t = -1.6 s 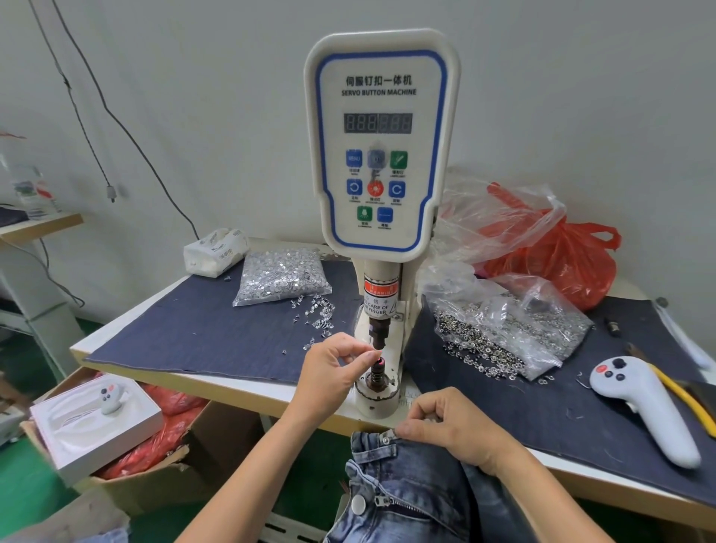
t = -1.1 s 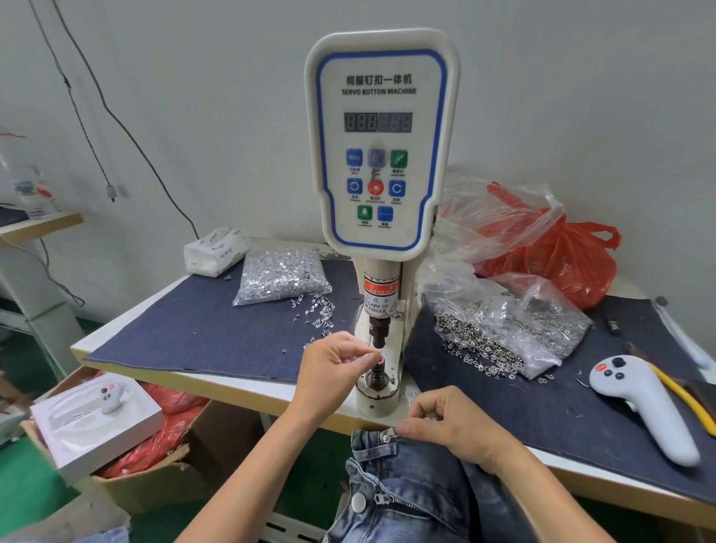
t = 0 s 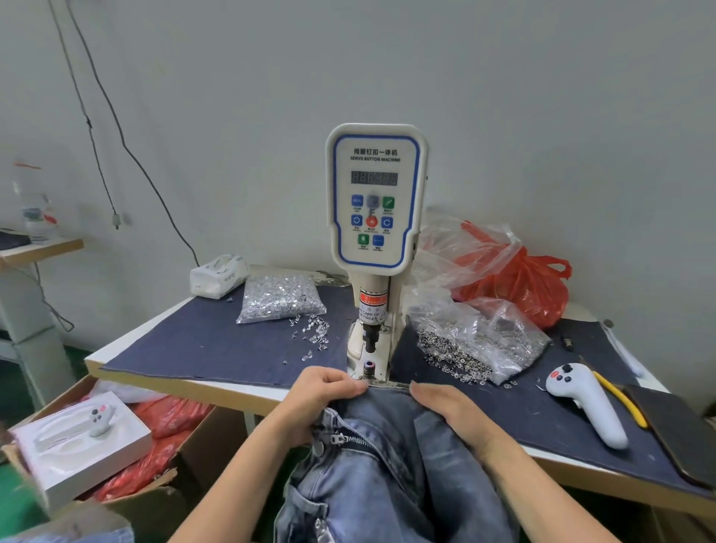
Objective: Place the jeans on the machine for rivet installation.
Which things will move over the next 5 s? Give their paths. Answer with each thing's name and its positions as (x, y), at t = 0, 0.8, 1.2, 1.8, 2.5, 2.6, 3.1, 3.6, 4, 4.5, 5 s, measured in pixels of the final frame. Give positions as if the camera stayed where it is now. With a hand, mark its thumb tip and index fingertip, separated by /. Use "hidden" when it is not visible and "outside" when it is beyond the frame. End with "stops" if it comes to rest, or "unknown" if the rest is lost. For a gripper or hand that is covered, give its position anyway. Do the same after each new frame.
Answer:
blue denim jeans: (392, 470) (381, 434) (379, 436) (380, 451) (414, 486) (409, 480) (405, 487) (406, 474) (402, 472) (401, 479) (400, 479)
small metal rivet: hidden hidden hidden hidden hidden hidden hidden (448, 355) (380, 347) (367, 355) (373, 354)
left hand: (373, 392)/(365, 401) (353, 369)/(356, 369) (358, 367)/(357, 374) (358, 380)/(356, 387) (388, 418)/(383, 436) (381, 411)/(376, 429) (381, 418)/(372, 436) (383, 420)/(373, 438) stops
right hand: (403, 388)/(392, 406) (392, 366)/(386, 372) (392, 371)/(386, 376) (392, 376)/(390, 386) (463, 368)/(478, 386) (457, 370)/(469, 385) (469, 362)/(468, 370) (451, 357)/(443, 354) (378, 359)/(380, 347) (365, 361)/(369, 354) (369, 361)/(372, 359)

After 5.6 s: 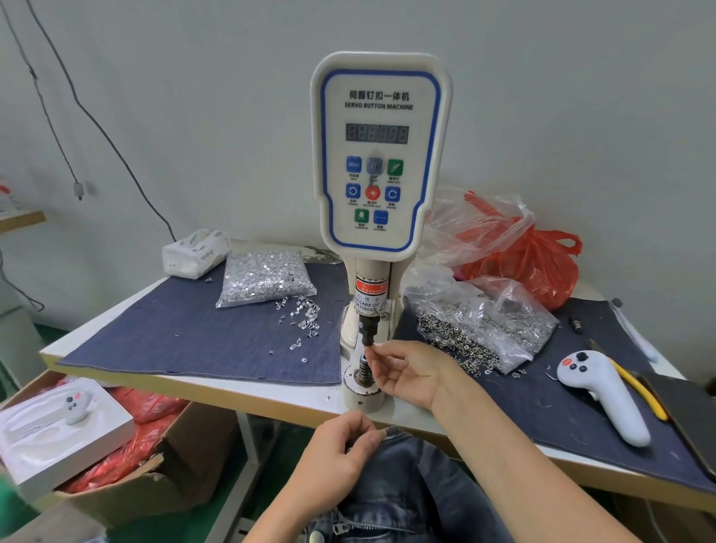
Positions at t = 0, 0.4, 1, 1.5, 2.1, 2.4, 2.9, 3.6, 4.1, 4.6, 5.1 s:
blue denim jeans: (405, 493) (406, 493) (403, 471) (381, 443) (390, 455) (392, 460) (393, 462) (393, 472) stops
left hand: (383, 429)/(370, 450) (381, 421)/(373, 439) (390, 400)/(384, 411) (300, 320)/(310, 318) (305, 327)/(307, 328) (317, 343)/(318, 346) (320, 346)/(313, 358) (316, 369)/(319, 372) (298, 371)/(301, 375) (302, 368)/(303, 373) (359, 348)/(362, 351)
right hand: (367, 353)/(367, 353) (386, 350)/(388, 342) (384, 406)/(390, 414) stops

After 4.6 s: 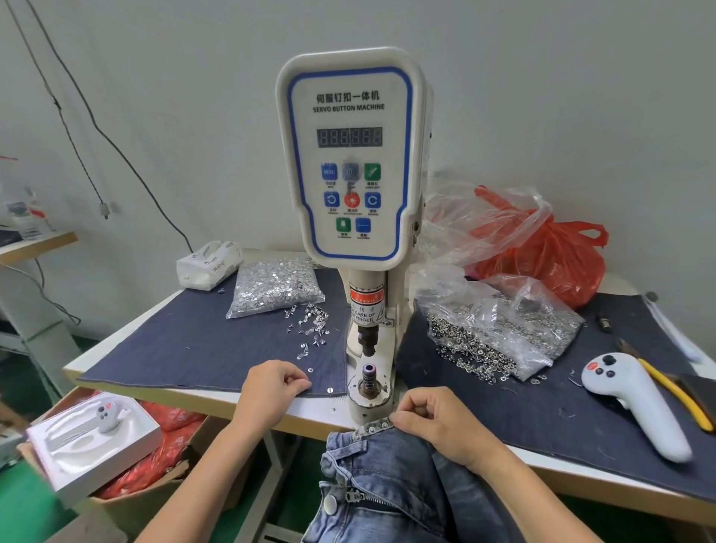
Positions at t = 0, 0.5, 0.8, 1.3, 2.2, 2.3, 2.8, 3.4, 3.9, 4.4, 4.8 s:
blue denim jeans: (403, 488) (401, 488) (400, 490) (401, 491) (380, 485) (384, 468) (382, 442) (382, 448) (382, 456) stops
small silver washer: hidden (363, 355) (369, 362) (369, 368) (369, 368) hidden hidden hidden hidden hidden hidden
left hand: (308, 378)/(309, 384) (361, 359)/(364, 362) (369, 362)/(369, 366) (359, 357)/(363, 359) (373, 385)/(365, 408) (368, 373)/(368, 397) (361, 371)/(363, 383) (366, 376)/(360, 386) (359, 375)/(359, 387) stops
right hand: (386, 418)/(398, 429) (386, 417)/(398, 429) (386, 417)/(398, 429) (387, 416)/(399, 429) (394, 408)/(383, 424) (404, 374)/(388, 394) (392, 364)/(393, 379) (391, 370)/(409, 397) (391, 366)/(399, 394) (393, 367)/(403, 392) (393, 368)/(410, 395)

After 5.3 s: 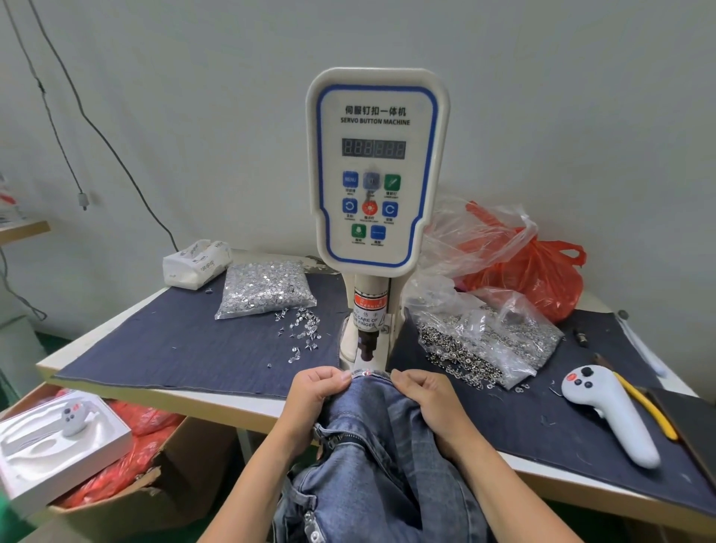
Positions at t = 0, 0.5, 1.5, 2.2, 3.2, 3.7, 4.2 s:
blue denim jeans: (377, 462) (399, 512) (406, 516) (404, 515) (405, 521) (407, 524) (407, 527)
small metal rivet: hidden hidden hidden hidden hidden (400, 354) (378, 369)
left hand: (356, 379)/(350, 393) (392, 417)/(385, 422) (397, 430)/(394, 444) (396, 441)/(387, 457) (398, 448)/(387, 463) (403, 451)/(392, 466) (404, 453)/(393, 467)
right hand: (390, 373)/(397, 401) (396, 400)/(389, 418) (407, 408)/(413, 426) (474, 373)/(470, 380) (444, 346)/(439, 357) (397, 356)/(396, 360) (377, 371)/(375, 373)

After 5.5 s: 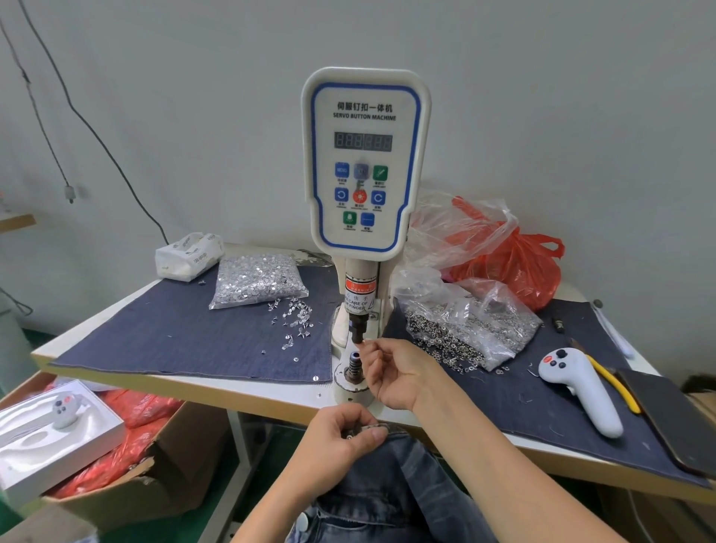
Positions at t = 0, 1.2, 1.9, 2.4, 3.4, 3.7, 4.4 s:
blue denim jeans: (386, 493) (376, 467) (376, 466) (376, 465) (381, 476) (375, 473) (363, 428)
small silver washer: hidden hidden (338, 347) (358, 349) (358, 355) (358, 355) hidden
left hand: (387, 429)/(377, 440) (311, 363)/(317, 373) (337, 348)/(336, 352) (356, 348)/(358, 355) (378, 419)/(366, 417) (379, 413)/(374, 416) (349, 358)/(346, 370)
right hand: (357, 344)/(359, 347) (369, 402)/(370, 407) (369, 402)/(373, 407) (369, 401)/(373, 406) (377, 414)/(381, 408) (378, 426)/(377, 416) (372, 358)/(376, 369)

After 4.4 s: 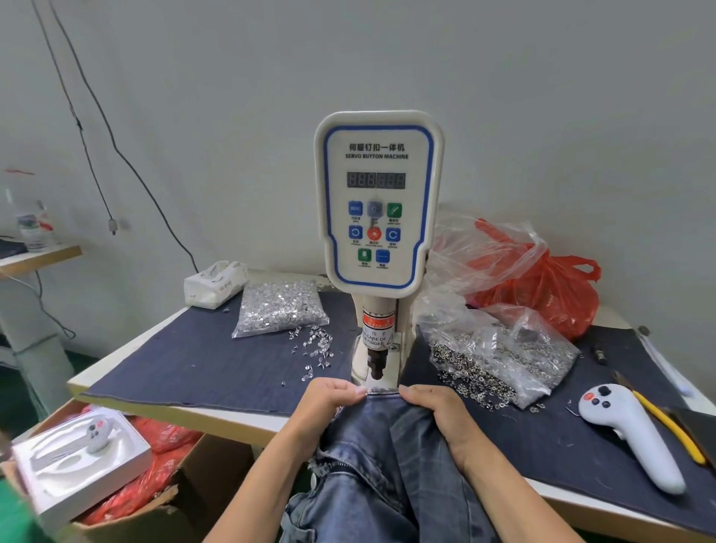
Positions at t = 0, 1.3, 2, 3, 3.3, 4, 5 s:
blue denim jeans: (384, 472) (388, 480) (386, 483) outside outside (401, 542) outside
left hand: (369, 395)/(366, 408) (368, 393)/(365, 413) (368, 394)/(364, 414) (414, 470)/(401, 480) (394, 467)/(390, 487) (395, 464)/(386, 480) (398, 473)/(392, 488)
right hand: (393, 395)/(398, 407) (392, 394)/(404, 415) (395, 396)/(402, 413) (405, 503)/(431, 516) (470, 391)/(469, 404) (483, 386)/(479, 395) (379, 386)/(381, 381)

